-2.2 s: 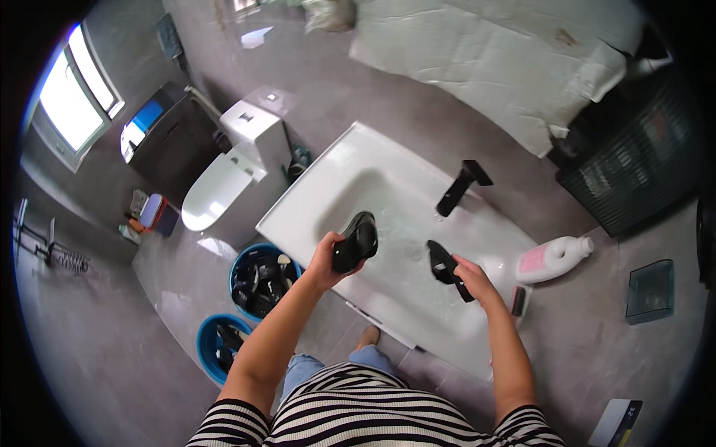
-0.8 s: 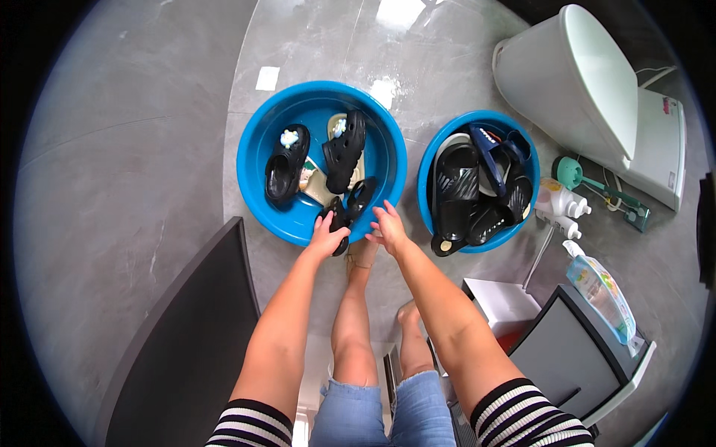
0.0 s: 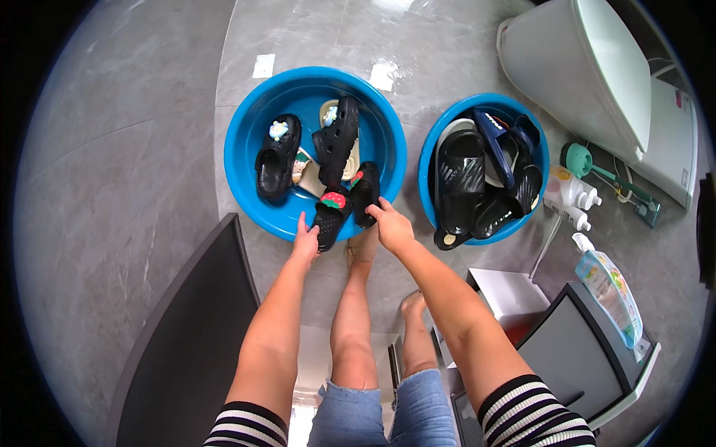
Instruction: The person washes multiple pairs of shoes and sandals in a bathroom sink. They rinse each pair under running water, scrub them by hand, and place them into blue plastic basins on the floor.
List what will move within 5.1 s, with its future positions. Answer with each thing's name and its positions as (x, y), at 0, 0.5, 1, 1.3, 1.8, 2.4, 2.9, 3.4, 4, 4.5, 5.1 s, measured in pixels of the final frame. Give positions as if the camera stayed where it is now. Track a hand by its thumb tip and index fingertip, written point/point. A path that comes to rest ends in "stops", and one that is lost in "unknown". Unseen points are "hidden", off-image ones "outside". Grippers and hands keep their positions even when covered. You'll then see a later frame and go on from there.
large glossy black slide: (460, 179) (460, 179) (458, 175) (497, 244) hidden (582, 404) (571, 408) (572, 408) (571, 417) (571, 408) (571, 406)
large glossy black slide: (509, 201) (509, 201) (502, 190) (537, 238) (631, 428) (557, 438) (553, 422) (554, 435) (555, 437) (549, 419) (547, 440)
left hand: (317, 226)/(306, 214) (371, 232)/(366, 206) (440, 185)/(426, 179) (455, 231)/(456, 230) (630, 441)/(626, 436) (579, 406)/(600, 387) (561, 402)/(582, 391) (564, 403)/(584, 389) (549, 416)/(573, 402) (554, 407)/(574, 393) (569, 402)/(590, 388)
right hand: (380, 225)/(365, 212) (417, 228)/(431, 207) (482, 210)/(492, 206) (513, 254)/(514, 238) outside/(617, 418) (531, 434)/(552, 434) (536, 417)/(556, 412) (553, 424)/(565, 419) (543, 427)/(563, 427) (530, 413)/(555, 408) (537, 434)/(554, 428)

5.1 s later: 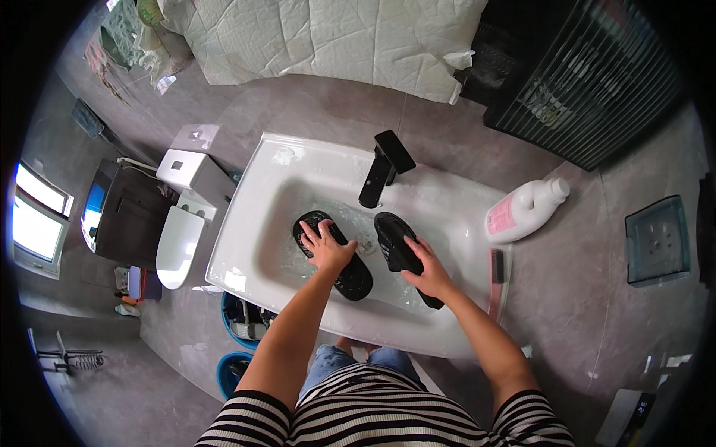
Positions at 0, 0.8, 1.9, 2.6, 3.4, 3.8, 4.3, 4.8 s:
large glossy black slide: (332, 255) (329, 252) (332, 252) (334, 244) (328, 245) (329, 252) (262, 272) (183, 356)
large glossy black slide: (406, 257) (384, 252) (386, 259) (397, 254) (383, 269) (393, 261) (386, 257) (249, 310)
left hand: (351, 242)/(327, 221) (354, 251)/(324, 227) (358, 257)/(326, 221) (338, 246)/(314, 221) (349, 243)/(315, 232) (322, 234)/(330, 242) (250, 248)/(279, 254) (173, 339)/(195, 337)
right hand: (403, 274)/(406, 238) (384, 284)/(379, 246) (392, 274)/(403, 265) (412, 265)/(414, 252) (402, 263)/(391, 259) (410, 266)/(389, 233) (413, 248)/(387, 211) (264, 303)/(254, 271)

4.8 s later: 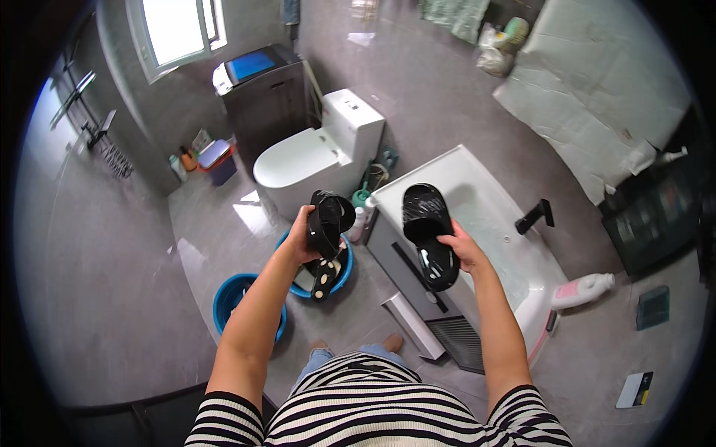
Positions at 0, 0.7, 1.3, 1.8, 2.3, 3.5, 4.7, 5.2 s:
large glossy black slide: (328, 223) (223, 279) (244, 316) (263, 320) (254, 312) hidden hidden hidden
large glossy black slide: (430, 235) (299, 243) (270, 293) (266, 298) (264, 294) hidden hidden hidden
navy slide with orange cartoon: hidden (293, 248) (293, 248) (293, 248) (293, 248) (294, 226) (468, 239) (471, 241)
navy slide with orange cartoon: hidden hidden (298, 233) (298, 233) (298, 233) (319, 218) (494, 263) (496, 262)
left hand: (316, 206)/(341, 222) (213, 274)/(234, 272) (242, 310)/(245, 321) (269, 325)/(259, 327) (280, 292)/(275, 288) (294, 251)/(300, 239) (466, 267)/(468, 233) (469, 259)/(471, 230)
right hand: (439, 240)/(439, 217) (303, 239)/(303, 235) (273, 292)/(279, 288) (278, 310)/(284, 299) (315, 264)/(324, 265) (326, 250)/(331, 232) (472, 288)/(484, 265) (480, 284)/(487, 262)

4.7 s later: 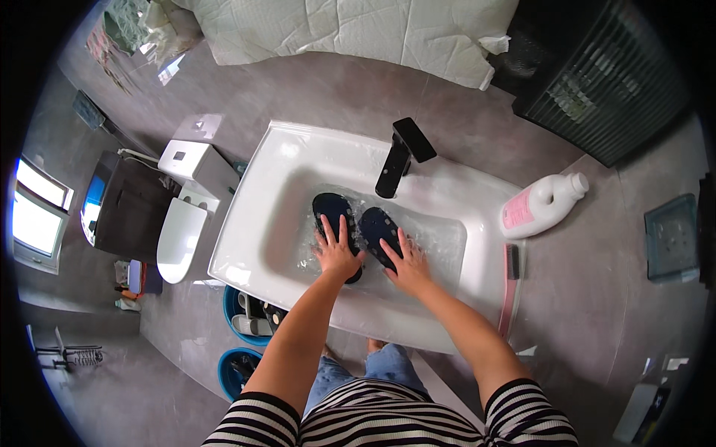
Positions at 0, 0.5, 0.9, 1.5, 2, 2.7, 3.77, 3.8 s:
navy slide with orange cartoon: (337, 232) (339, 236) (332, 237) (347, 235) (339, 238) (345, 236) (298, 255) (296, 257)
navy slide with orange cartoon: (385, 241) (383, 244) (390, 245) (393, 239) (393, 244) (389, 240) (410, 244) (405, 244)
left hand: (363, 254)/(340, 217) (357, 247)/(339, 213) (359, 247)/(335, 215) (372, 257)/(354, 217) (362, 246)/(335, 212) (369, 259)/(353, 217) (285, 252)/(297, 252) (281, 257)/(295, 254)
right hand: (385, 273)/(381, 242) (388, 269)/(382, 236) (400, 276)/(390, 244) (399, 276)/(387, 242) (405, 274)/(400, 241) (397, 273)/(387, 241) (403, 240)/(396, 237) (400, 240)/(392, 236)

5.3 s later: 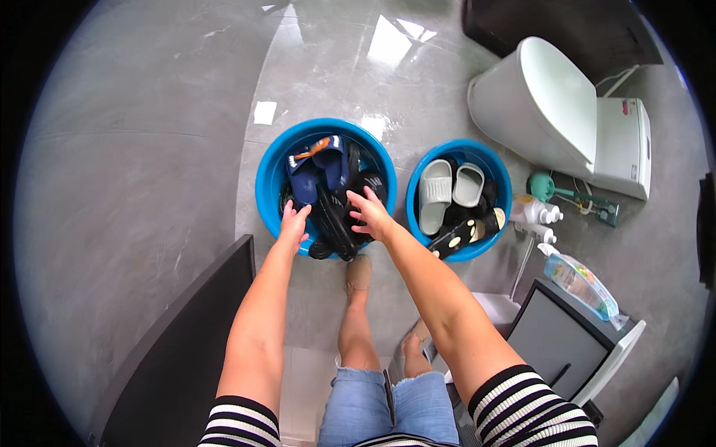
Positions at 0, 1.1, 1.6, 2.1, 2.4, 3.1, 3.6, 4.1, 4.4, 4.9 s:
light grey slide: (434, 196) (428, 194) (508, 243) (622, 380) (591, 400) (568, 384) (565, 385) (565, 379) (564, 387) (568, 381)
light grey slide: (468, 186) (474, 190) (545, 260) (612, 416) (576, 437) (550, 413) (549, 407) (546, 428) (542, 431) (548, 410)
left hand: (311, 205)/(289, 200) (414, 205)/(403, 204) (491, 252)/(485, 235) (621, 380)/(618, 383) (590, 411)/(601, 381) (550, 396)/(574, 376) (544, 400)/(569, 374) (555, 390)/(578, 364) (552, 396)/(578, 373) (552, 390)/(580, 370)
right hand: (349, 194)/(367, 190) (464, 209)/(462, 200) (515, 303)/(520, 263) (580, 436)/(593, 409) (551, 443)/(564, 433) (522, 414)/(550, 404) (519, 411)/(546, 399) (530, 429)/(550, 412) (522, 433)/(545, 416) (519, 412)/(546, 403)

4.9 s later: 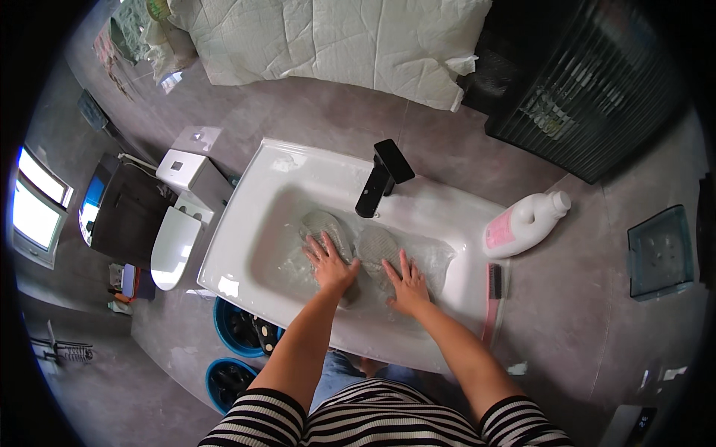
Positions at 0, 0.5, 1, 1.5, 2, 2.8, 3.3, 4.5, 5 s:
light grey slide: (329, 253) (337, 255) (328, 253) (331, 255) (328, 251) (291, 259) (235, 300) (226, 391) (220, 391)
light grey slide: (388, 261) (392, 270) (397, 273) (388, 260) (383, 259) (400, 274) (317, 279) (221, 380) (223, 379)
left hand: (357, 262)/(323, 233) (355, 251)/(322, 229) (350, 247)/(316, 220) (356, 261)/(329, 234) (357, 260)/(332, 233) (273, 239)/(300, 234) (214, 288)/(238, 272) (243, 394)/(234, 396) (243, 370)/(232, 363)
right hand: (390, 302)/(386, 260) (390, 300)/(386, 257) (399, 299)/(395, 253) (389, 300)/(385, 260) (386, 302)/(382, 261) (408, 249)/(398, 265) (333, 258)/(326, 249) (240, 389)/(238, 375) (261, 340)/(267, 326)

